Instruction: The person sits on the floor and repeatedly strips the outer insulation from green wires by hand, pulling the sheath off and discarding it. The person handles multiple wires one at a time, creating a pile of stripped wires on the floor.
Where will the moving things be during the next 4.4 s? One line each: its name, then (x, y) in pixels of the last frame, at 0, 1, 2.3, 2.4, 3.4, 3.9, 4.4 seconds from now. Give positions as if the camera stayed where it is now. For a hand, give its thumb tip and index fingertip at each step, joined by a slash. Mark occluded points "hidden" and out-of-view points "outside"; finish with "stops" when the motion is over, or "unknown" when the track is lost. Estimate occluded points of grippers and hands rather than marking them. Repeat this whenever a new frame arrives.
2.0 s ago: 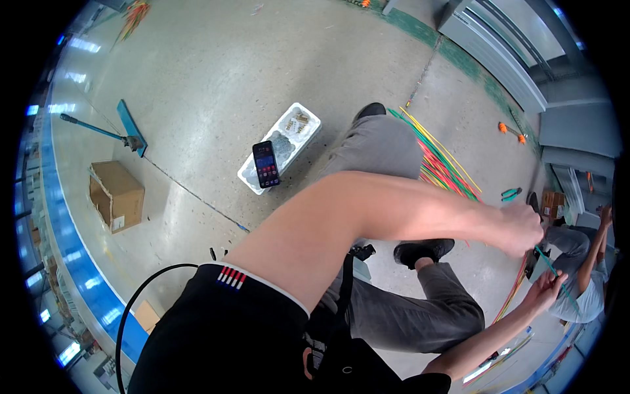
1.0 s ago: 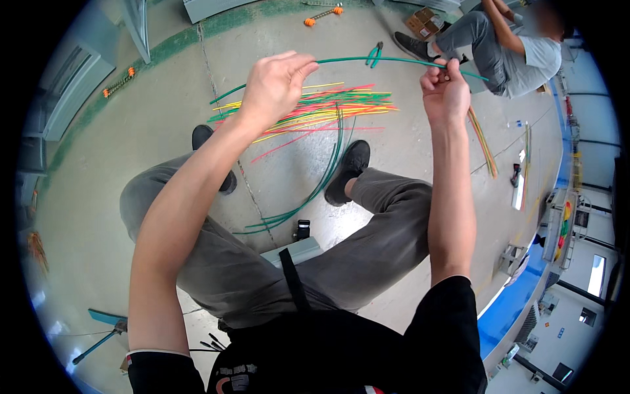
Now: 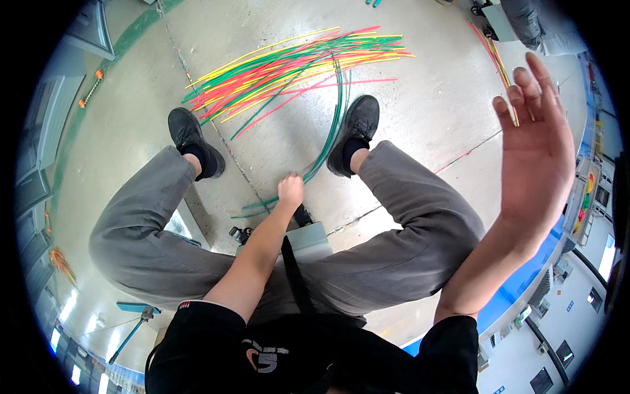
green wire: (313, 170) (297, 96) (212, 88) (216, 86) (145, 76) (132, 87) (98, 328)
left hand: (302, 182)/(302, 181) (275, 88)/(251, 128) (332, 19)/(325, 26) (334, 21)/(324, 26) (193, 57)/(214, 42) (186, 50)/(199, 47) (145, 117)/(157, 129)
right hand: (553, 100)/(527, 59) (568, 62)/(545, 40) outside outside outside outside outside/(298, 10)

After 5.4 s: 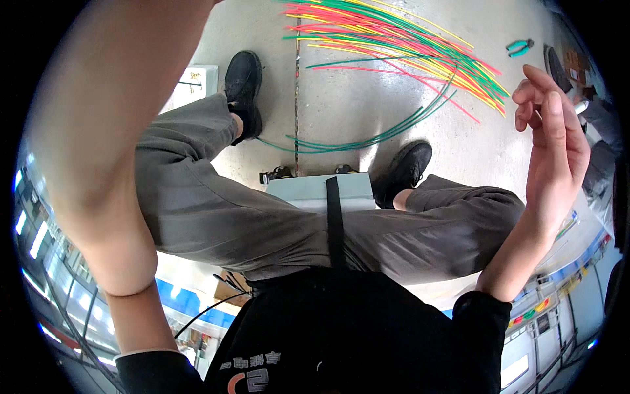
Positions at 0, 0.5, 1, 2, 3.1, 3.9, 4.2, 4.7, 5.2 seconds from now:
green wire: (353, 84) (354, 84) (333, 198) (339, 198) (325, 168) (362, 134) (356, 139) (353, 129) (353, 146)
small white-tipped stick: (581, 107) (556, 147) hidden hidden hidden hidden hidden hidden hidden
left hand: outside (318, 107)/(313, 90) (368, 246)/(359, 226) (385, 253)/(380, 237) (375, 247)/(376, 220) (444, 249)/(445, 228) (440, 256)/(437, 235) (438, 247)/(427, 228) (423, 242)/(422, 223)
right hand: (552, 104)/(526, 72) (511, 149)/(480, 119) (556, 209)/(519, 197) (545, 245)/(520, 222) (586, 236)/(566, 222) (584, 269)/(575, 250) (585, 266)/(572, 250) (590, 247)/(575, 228) (590, 230)/(568, 219)

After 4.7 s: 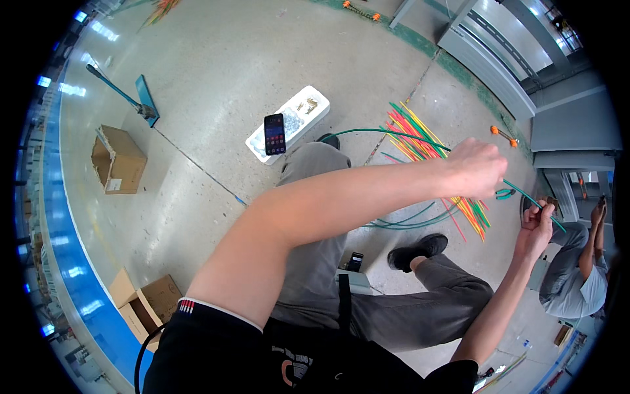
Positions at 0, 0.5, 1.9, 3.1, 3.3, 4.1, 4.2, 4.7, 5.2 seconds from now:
green wire: (453, 151) (448, 160) (465, 184) (500, 169) (503, 170) (516, 163) (512, 160) (511, 174) (515, 175)
small white-tipped stick: hidden hidden (546, 212) (542, 197) (542, 194) hidden hidden hidden hidden
left hand: (493, 183)/(486, 181) (486, 186)/(482, 185) (464, 188)/(458, 188) (465, 150)/(461, 145) (473, 150)/(468, 147) (469, 125)/(464, 122) (470, 126)/(464, 121) (461, 148)/(455, 148) (457, 140)/(451, 137)
right hand: (553, 206)/(541, 203) (549, 201)/(536, 200) (545, 206)/(532, 205) (540, 183)/(524, 182) (544, 186)/(529, 184) (548, 190)/(536, 186) (549, 190)/(536, 186) (545, 187)/(530, 186) (543, 186)/(530, 185)

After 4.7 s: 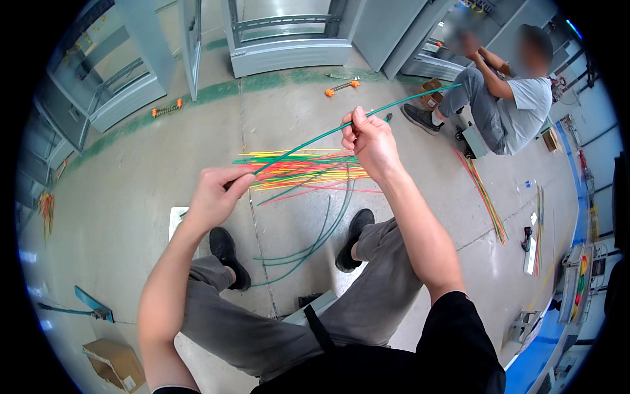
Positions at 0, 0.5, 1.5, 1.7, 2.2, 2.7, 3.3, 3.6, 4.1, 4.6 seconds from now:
green wire: (310, 142) (321, 134) (239, 128) (245, 144) (297, 153) (284, 141) (312, 133) (315, 134) (314, 138) (300, 142)
small white-tipped stick: hidden hidden hidden hidden hidden (379, 114) (394, 116) (393, 118) hidden hidden
left hand: (249, 177)/(249, 179) (245, 173)/(242, 173) (209, 164)/(209, 168) (219, 168)/(219, 170) (249, 181)/(250, 177) (242, 168)/(243, 165) (230, 173)/(233, 175) (236, 172)/(233, 173) (243, 174)/(241, 170) (237, 174)/(238, 173)
right hand: (356, 108)/(343, 124) (358, 108)/(346, 122) (423, 118)/(423, 113) (445, 133)/(441, 128) (373, 110)/(362, 119) (377, 108)/(366, 117) (377, 103)/(363, 113) (378, 107)/(364, 117) (363, 108)/(350, 122) (369, 104)/(357, 119)

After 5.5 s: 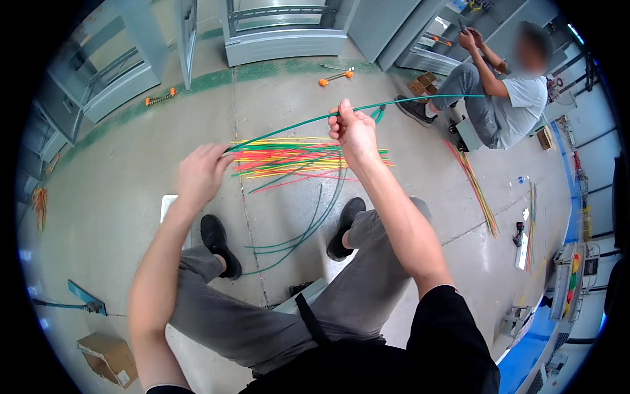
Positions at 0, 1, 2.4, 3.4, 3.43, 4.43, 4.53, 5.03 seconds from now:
green wire: (320, 118) (306, 111) hidden hidden hidden hidden hidden hidden
bunch of curved green wires: (303, 236) (303, 236) (310, 247) (309, 249) (310, 249) (289, 216) (290, 218) (290, 230)
left hand: (230, 155)/(228, 150) (239, 146)/(238, 141) (293, 260)/(294, 254) (296, 256)/(296, 256) (297, 256)/(296, 255) (271, 222)/(273, 221) (267, 223)/(268, 224) (267, 213)/(264, 215)
right hand: (343, 100)/(331, 113) (425, 107)/(420, 105) (411, 121)/(403, 109) (411, 138)/(400, 125) (412, 140)/(401, 127) (403, 132)/(394, 120) (402, 133)/(393, 122) (385, 117)/(377, 107)

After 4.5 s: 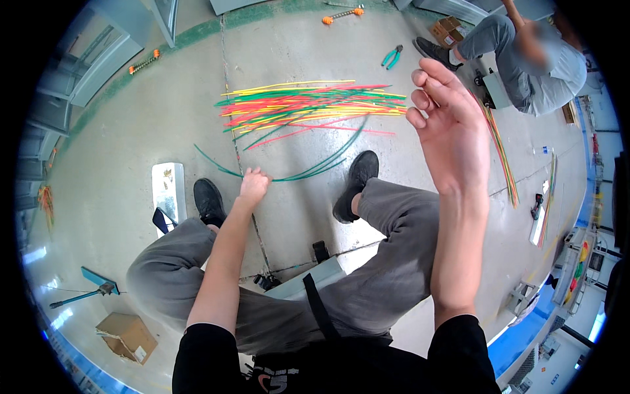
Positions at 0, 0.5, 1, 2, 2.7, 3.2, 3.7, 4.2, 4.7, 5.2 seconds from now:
green wire: hidden (293, 171) (241, 131) (240, 141) (240, 139) (243, 133) (241, 120) (247, 111) (253, 95) (267, 87)
bunch of curved green wires: (291, 177) (287, 196) stops
small white-tipped stick: hidden hidden (450, 30) hidden (349, 54) (353, 52) (403, 40) hidden hidden hidden
left hand: (265, 184)/(267, 184) (263, 175)/(260, 177) (177, 142)/(161, 182) (224, 153)/(230, 171) (231, 148)/(242, 145) (233, 142)/(241, 142) (213, 144)/(213, 143) (221, 135)/(225, 127) (200, 137)/(200, 137) (202, 134)/(200, 133)
right hand: (437, 85)/(422, 66) (408, 57)/(396, 42) (408, 26)/(406, 24) (357, 23)/(322, 52) (318, 55)/(299, 90) (324, 48)/(304, 82) (364, 29)/(344, 60) (306, 52)/(293, 78) (354, 29)/(338, 49) (344, 35)/(328, 57)

